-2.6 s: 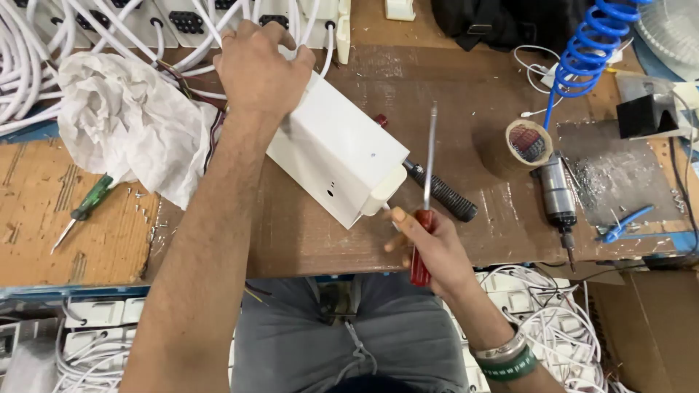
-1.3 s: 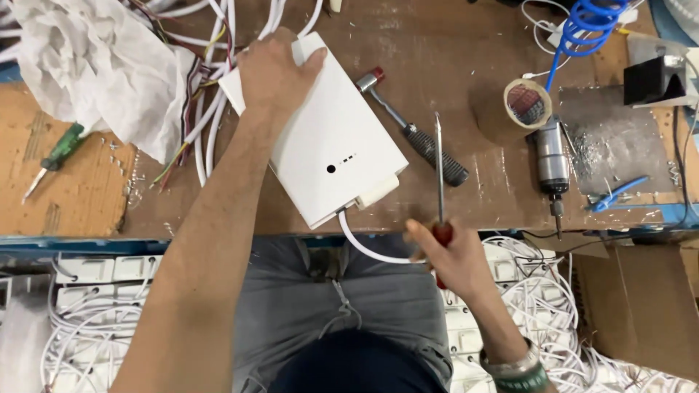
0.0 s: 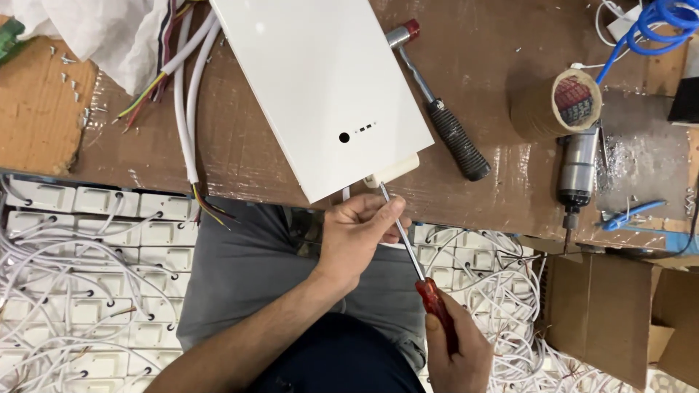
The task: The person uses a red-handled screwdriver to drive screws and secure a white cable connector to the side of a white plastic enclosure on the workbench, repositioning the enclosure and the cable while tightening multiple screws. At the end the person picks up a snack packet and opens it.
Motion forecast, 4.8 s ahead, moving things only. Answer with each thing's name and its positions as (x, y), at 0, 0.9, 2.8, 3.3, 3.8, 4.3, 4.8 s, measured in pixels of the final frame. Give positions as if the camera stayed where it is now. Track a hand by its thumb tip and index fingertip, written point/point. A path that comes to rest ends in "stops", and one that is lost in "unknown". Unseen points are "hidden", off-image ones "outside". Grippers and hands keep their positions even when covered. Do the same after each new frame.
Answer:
white plastic enclosure with cable: (322, 82) (322, 82) (334, 94) stops
red-handled screwdriver: (422, 278) (425, 271) (433, 282) (438, 278) (440, 275) (444, 275) (439, 278)
left hand: (398, 208)/(400, 209) (397, 215)/(405, 209) (364, 1)/outside (359, 3)/outside (357, 4)/outside (357, 5)/(313, 4) (359, 0)/outside
right hand: (429, 323)/(439, 297) (456, 289)/(418, 309) (457, 285)/(430, 307) (453, 299)/(452, 299) (436, 306)/(449, 294) (448, 300)/(455, 290) (447, 296)/(445, 297)

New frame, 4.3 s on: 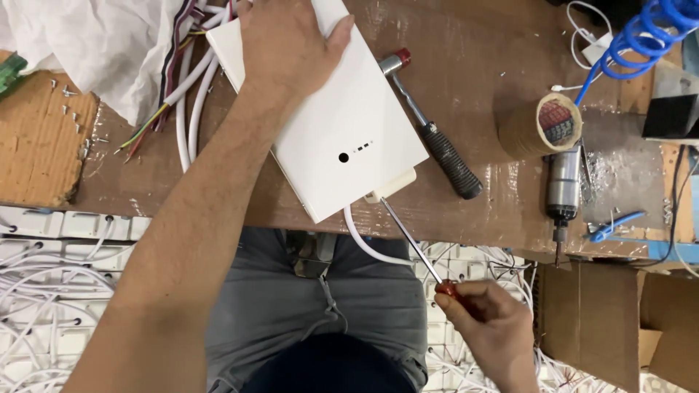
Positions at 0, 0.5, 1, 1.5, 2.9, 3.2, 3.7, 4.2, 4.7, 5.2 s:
white plastic enclosure with cable: (324, 104) (325, 102) (306, 94) stops
red-handled screwdriver: (436, 278) (431, 282) (423, 269) (420, 272) (429, 267) (431, 264) (427, 274) (428, 275) (430, 269) (427, 268)
left hand: (349, 18)/(305, 16) (351, 14)/(306, 1) (397, 181)/(394, 171) (406, 240)/(409, 242) (406, 232)/(409, 209) (413, 238)/(415, 230) (406, 240)/(415, 230) (401, 222)/(412, 213) (419, 253)/(418, 252) (409, 250)/(418, 236)
right hand: (441, 303)/(447, 293) (440, 299)/(438, 301) (416, 291)/(442, 284) (445, 299)/(438, 289) (473, 303)/(436, 312) (441, 316)/(461, 299) (441, 329)/(448, 313) (463, 309)/(432, 304) (435, 307)/(454, 285) (468, 312)/(436, 308)

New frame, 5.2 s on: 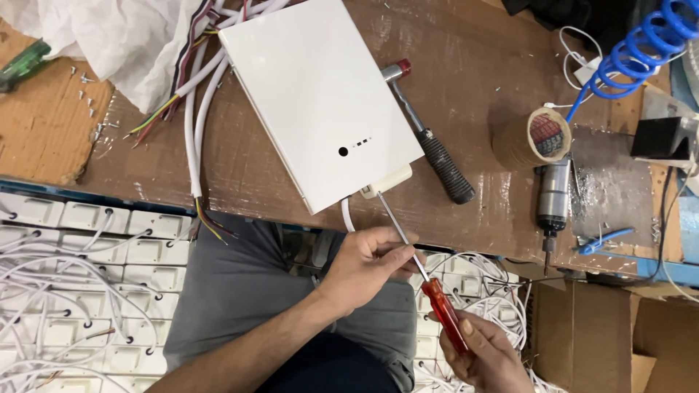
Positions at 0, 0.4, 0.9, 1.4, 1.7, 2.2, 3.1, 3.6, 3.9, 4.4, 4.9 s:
left hand: (408, 254)/(417, 242) (410, 251)/(419, 238) (403, 244)/(415, 231) (414, 242)/(404, 259) (411, 245)/(405, 257) (404, 243)/(412, 233) (403, 233)/(404, 241) (406, 233)/(406, 240) (398, 235)/(410, 219) (392, 226)/(406, 213) (397, 234)/(412, 225)
right hand: (464, 320)/(432, 317) (458, 337)/(440, 312) (464, 329)/(439, 307) (450, 313)/(441, 302) (423, 317)/(445, 306) (437, 331)/(443, 311) (444, 329)/(455, 313) (433, 325)/(456, 308) (460, 318)/(435, 312) (460, 314)/(430, 311) (452, 324)/(423, 310)

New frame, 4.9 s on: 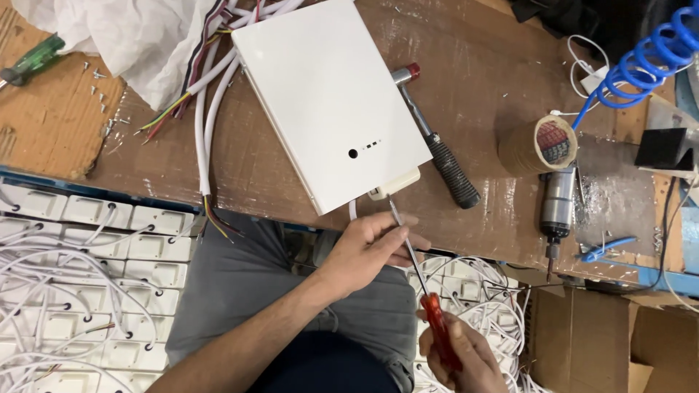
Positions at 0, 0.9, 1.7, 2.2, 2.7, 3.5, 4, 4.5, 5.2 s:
white plastic enclosure with cable: (331, 102) (331, 102) (331, 102) (331, 102) (331, 102) (368, 141) (423, 156) (456, 174) (382, 142)
red-handled screwdriver: (426, 290) (429, 281) (435, 277) (433, 278) (469, 275) (433, 239) (434, 240) (438, 279) (427, 288)
left hand: (402, 235)/(416, 226) (408, 223)/(408, 239) (408, 224)/(406, 240) (403, 232)/(409, 226) (281, 97)/(259, 67) (328, 129)/(306, 77) (429, 189)/(454, 131) (441, 169)/(473, 105) (339, 117)/(340, 58)
right hand: (454, 326)/(425, 312) (436, 318)/(443, 300) (441, 322)/(463, 307) (432, 317)/(446, 302) (448, 304)/(441, 306) (386, 256)/(389, 248) (388, 269)/(397, 255) (398, 298)/(404, 305) (421, 316)/(409, 307)

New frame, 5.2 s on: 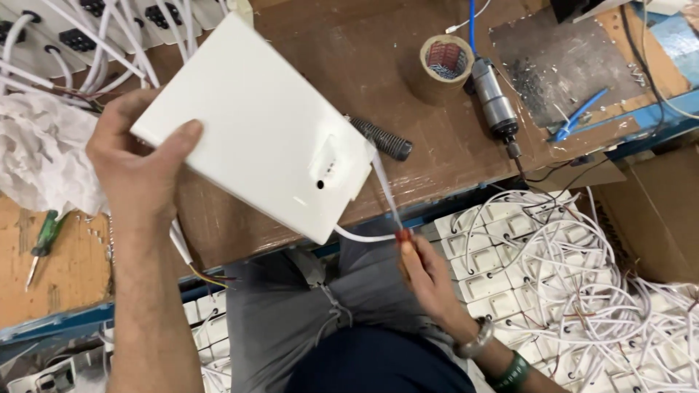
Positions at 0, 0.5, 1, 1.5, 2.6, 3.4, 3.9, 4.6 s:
white plastic enclosure with cable: (260, 131) (255, 144) (256, 142) (256, 143) (263, 139) (260, 140) (257, 156) (265, 157)
red-handled screwdriver: (399, 224) (417, 253) (422, 243) (420, 239) (416, 246) (421, 234) (440, 209) (364, 159)
left hand: (194, 133)/(161, 97) (182, 146)/(158, 124) (185, 144)/(156, 115) (189, 147)/(158, 117) (201, 144)/(171, 110) (197, 144)/(165, 112) (185, 145)/(176, 137) (193, 134)/(179, 137)
right hand: (404, 249)/(394, 249) (426, 270)/(419, 264) (449, 237)/(434, 268) (433, 251)/(431, 252) (433, 237)/(421, 269) (429, 247)/(436, 244) (412, 233)/(431, 235) (343, 186)/(365, 164)

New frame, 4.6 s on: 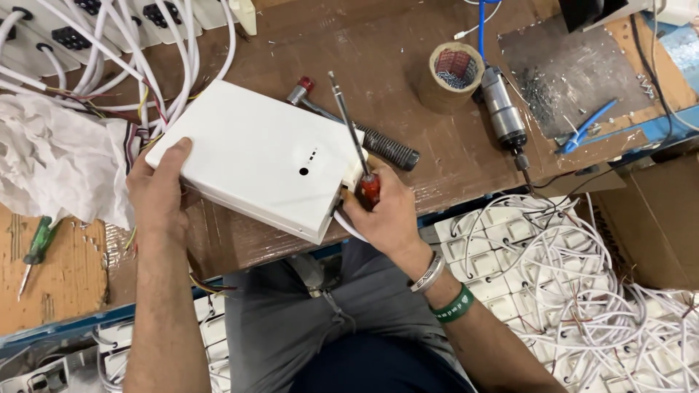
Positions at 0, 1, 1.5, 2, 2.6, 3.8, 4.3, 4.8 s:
white plastic enclosure with cable: (258, 158) (267, 149) (252, 146) stops
red-handled screwdriver: (364, 166) (416, 223) (419, 236) (417, 232) (417, 227) (390, 230) (390, 222) (396, 225)
left hand: (183, 137)/(167, 139) (170, 123)/(162, 112) (371, 226)/(367, 207) (293, 171)/(287, 156) (341, 207)/(339, 201) (385, 226)/(387, 238) (386, 220)/(391, 230) (387, 221)/(398, 220)
right hand: (342, 193)/(365, 171) (415, 249)/(420, 236) (428, 257)/(427, 245) (421, 246)/(423, 238) (429, 228)/(422, 241) (422, 236)/(409, 243) (410, 250)/(417, 247) (432, 244)/(418, 269)

